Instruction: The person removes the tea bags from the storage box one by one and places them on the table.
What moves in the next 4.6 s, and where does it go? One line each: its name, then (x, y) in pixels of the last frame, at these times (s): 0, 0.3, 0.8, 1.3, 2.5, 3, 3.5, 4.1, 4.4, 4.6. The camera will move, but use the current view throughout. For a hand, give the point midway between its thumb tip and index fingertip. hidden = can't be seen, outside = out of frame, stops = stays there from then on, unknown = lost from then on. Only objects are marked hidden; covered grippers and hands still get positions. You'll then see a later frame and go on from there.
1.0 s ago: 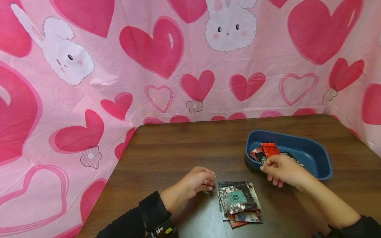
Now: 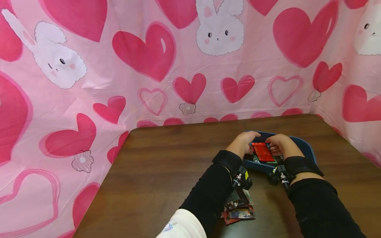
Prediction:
shiny red tea packet: (263, 152) (261, 151) (257, 148) (244, 177) (234, 174) stops
black floral tea bag with green label: (271, 157) (271, 157) (271, 157) (271, 157) (271, 157) (271, 157) (267, 156) (264, 156) (264, 151) (261, 148)
left hand: (257, 137) (258, 139) (250, 140) (228, 166) (226, 167) (249, 139) (257, 141) (263, 145) (257, 143) (253, 145)
right hand: (266, 145) (263, 145) (259, 142) (240, 168) (247, 164) (281, 138) (281, 152) (273, 154) (272, 151) unknown

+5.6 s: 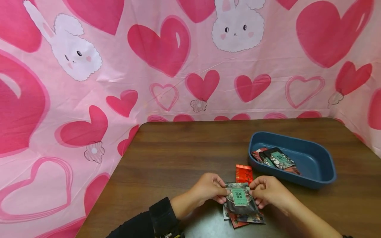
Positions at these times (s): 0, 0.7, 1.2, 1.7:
left hand: (226, 193) (221, 166) (268, 143) (270, 146)
right hand: (248, 194) (270, 161) (283, 145) (279, 151)

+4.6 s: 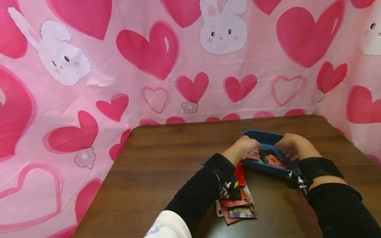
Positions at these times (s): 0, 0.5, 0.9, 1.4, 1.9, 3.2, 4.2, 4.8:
black floral tea bag with salmon label: (273, 160) (269, 159) (272, 155) (257, 154) (235, 186) (238, 187) (238, 187) hidden
black floral tea bag with green label: hidden hidden hidden hidden (266, 159) (266, 159) (264, 148) (236, 186)
right hand: (277, 150) (274, 154) (270, 150) (262, 150) (242, 180) (274, 146) (267, 145) (245, 184)

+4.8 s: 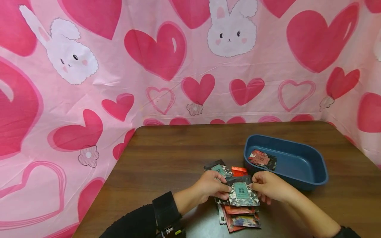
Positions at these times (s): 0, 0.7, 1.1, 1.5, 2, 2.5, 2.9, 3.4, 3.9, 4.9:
red and black tea bag with pink label: (262, 159) (262, 159) (262, 159) (262, 159) (267, 160) (265, 155) (263, 150) (237, 184) (235, 194) (236, 195)
left hand: (228, 188) (224, 191) (245, 157) (262, 141) (266, 151) (264, 149) (251, 146) (223, 179) (219, 191) (262, 144)
right hand: (250, 190) (247, 194) (263, 151) (277, 146) (275, 156) (274, 150) (273, 145) (247, 177) (242, 188) (282, 156)

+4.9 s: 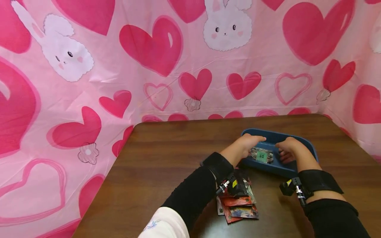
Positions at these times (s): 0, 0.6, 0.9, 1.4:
black floral tea bag with green label: (261, 155) (267, 152) (267, 146) (251, 160)
left hand: (258, 138) (257, 141) (257, 143) (238, 153)
right hand: (278, 149) (274, 151) (273, 142) (258, 155)

